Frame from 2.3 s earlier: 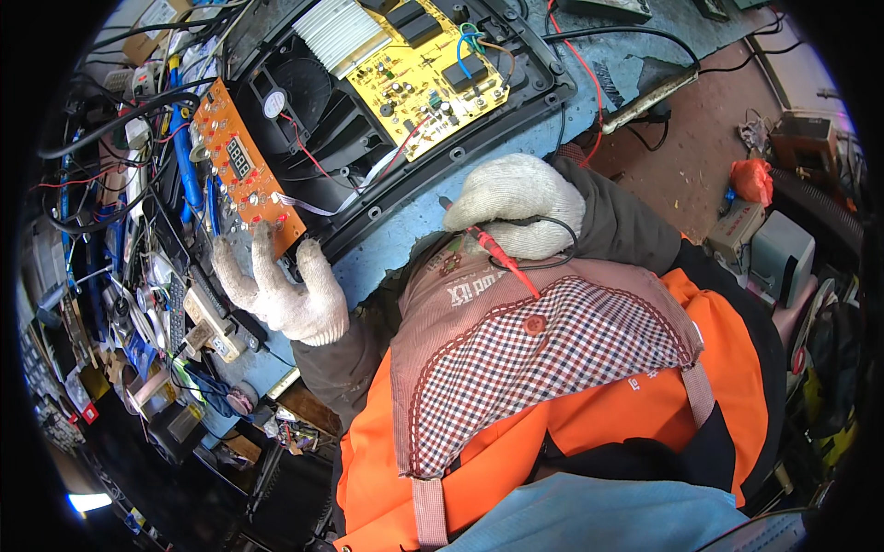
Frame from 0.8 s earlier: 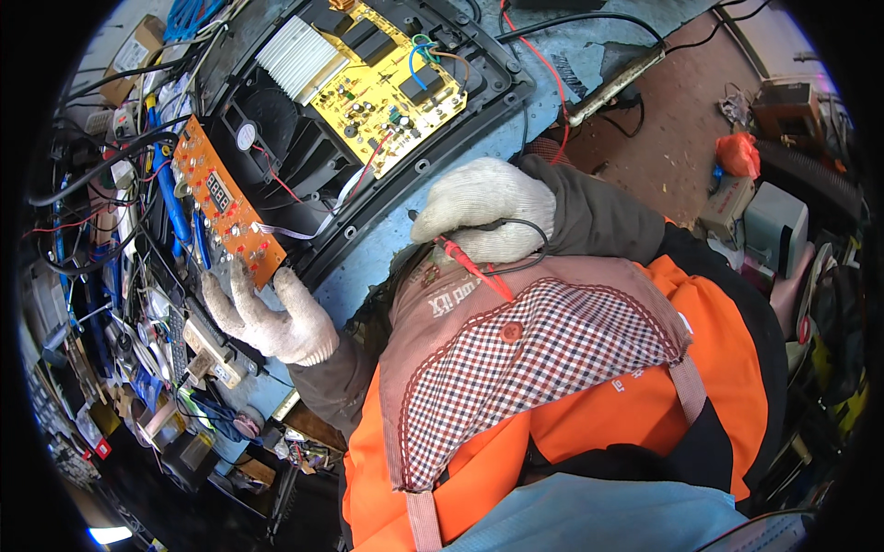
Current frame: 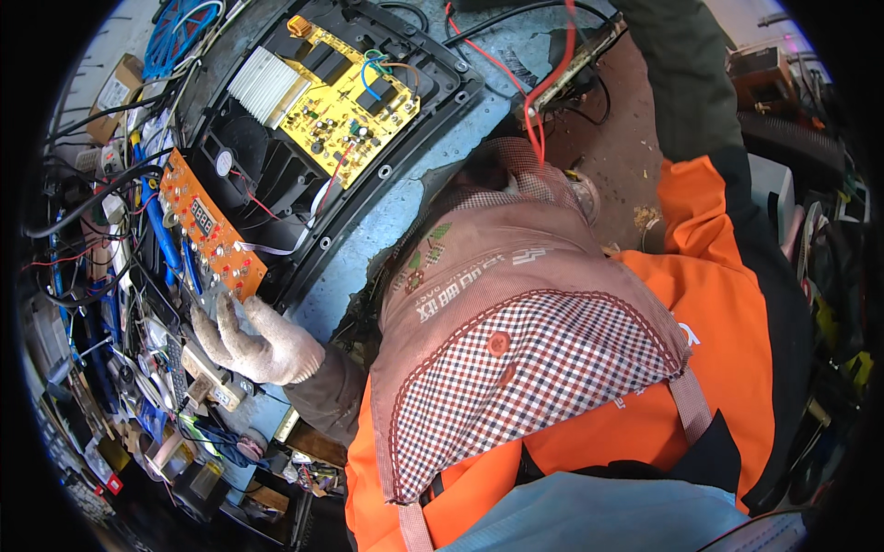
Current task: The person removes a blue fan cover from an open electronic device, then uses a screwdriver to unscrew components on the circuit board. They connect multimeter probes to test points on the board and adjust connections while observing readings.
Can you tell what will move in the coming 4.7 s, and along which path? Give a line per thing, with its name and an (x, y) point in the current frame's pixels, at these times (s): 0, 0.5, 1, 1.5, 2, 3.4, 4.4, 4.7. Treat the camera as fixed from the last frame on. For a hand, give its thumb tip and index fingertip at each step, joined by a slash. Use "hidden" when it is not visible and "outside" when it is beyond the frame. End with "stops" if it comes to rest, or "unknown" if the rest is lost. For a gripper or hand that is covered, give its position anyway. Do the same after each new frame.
red and black multimeter probe leads: (555, 72) (532, 57) stops
black power plug with cord: (584, 81) (583, 81) (579, 87) (577, 88) (576, 90) (551, 143) hidden hidden
right hand: outside (597, 57)/(599, 54) (594, 61)/(588, 64) (596, 67)/(592, 63) (596, 67)/(593, 62) (545, 148)/(547, 142) (545, 189)/(543, 188) (544, 187)/(543, 185)

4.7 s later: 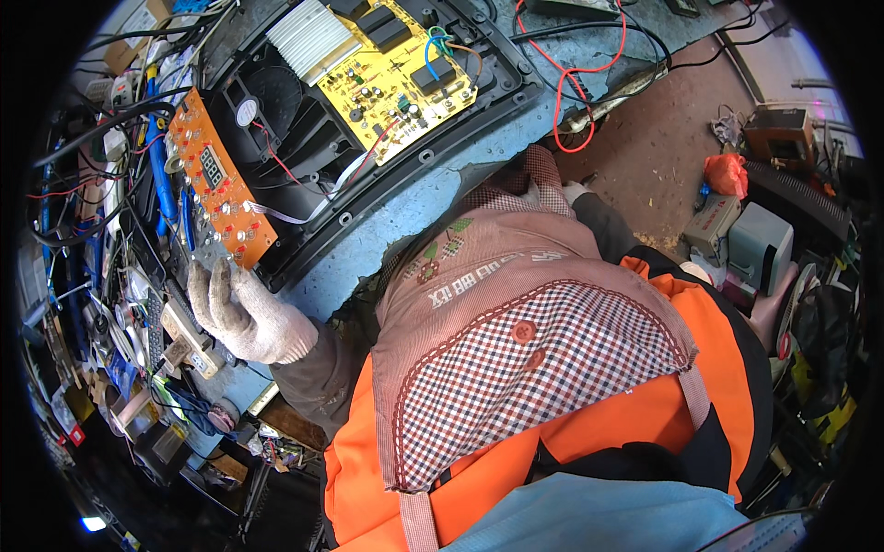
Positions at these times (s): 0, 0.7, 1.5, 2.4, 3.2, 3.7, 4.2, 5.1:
green-handled screwdriver: hidden outside hidden hidden (531, 15) (518, 22) (412, 20) (425, 37)
thin red sensor wire with connector: (286, 171) (286, 171) (291, 163) (268, 135) (278, 153) (269, 163) (258, 175) (264, 139)
left hand: (235, 273)/(220, 264) (357, 208)/(365, 181) (403, 207)/(389, 173) (387, 134)/(373, 133) (392, 123)/(383, 105) (363, 143)/(358, 128) (335, 225)/(328, 191) (359, 165)/(355, 144)
right hand: (552, 196)/(551, 194) (561, 164)/(561, 156) outside unknown

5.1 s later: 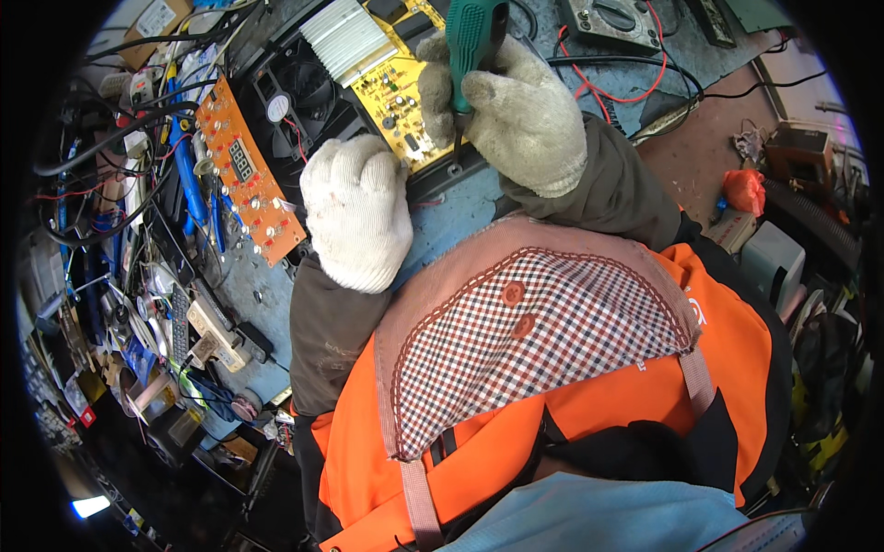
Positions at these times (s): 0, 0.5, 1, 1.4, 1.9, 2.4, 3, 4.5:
green-handled screwdriver: (468, 58) (462, 61) (462, 66) (447, 55) (434, 60) (346, 158) (335, 143) (335, 137)
left hand: (396, 178)/(394, 160) (398, 181)/(398, 163) (415, 206)/(407, 193) (418, 208)/(405, 191) (419, 213)/(403, 192) (306, 187)/(331, 106) (417, 164)/(302, 41) (368, 171)/(312, 59)
right hand: (472, 80)/(420, 48) (462, 84)/(416, 55) (441, 133)/(426, 73) (407, 105)/(402, 43) (393, 123)/(388, 65) (356, 183)/(314, 136) (378, 168)/(335, 128) (376, 158)/(322, 110)

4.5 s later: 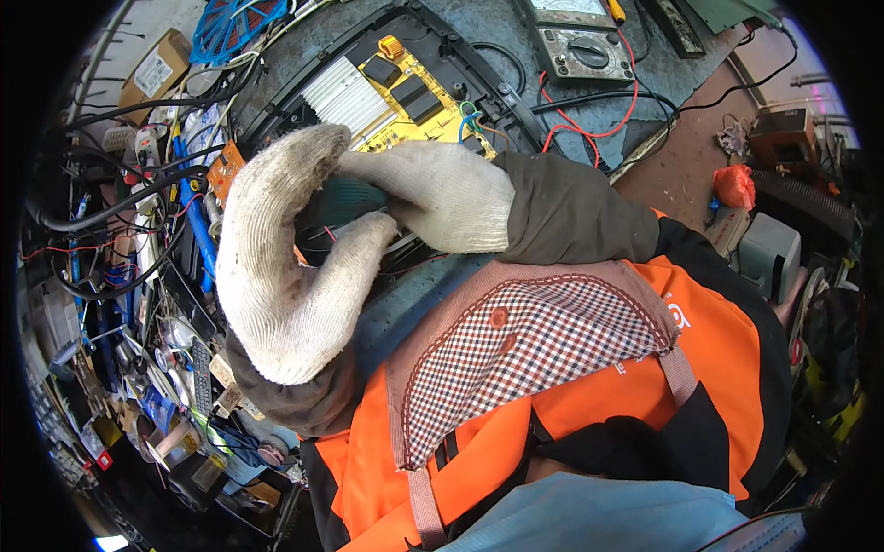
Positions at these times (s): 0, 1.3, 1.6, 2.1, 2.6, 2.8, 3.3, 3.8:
green-handled screwdriver: (343, 200) (484, 85) (537, 85) outside outside outside outside outside
left hand: (373, 230)/(321, 142) (371, 194)/(356, 163) (373, 211)/(363, 193) (243, 298)/(236, 293) (222, 323)/(220, 316) (219, 327)/(218, 320) stops
right hand: (378, 214)/(327, 174) (408, 172)/(389, 96) (444, 165)/(428, 70) outside outside outside outside (437, 4)/outside

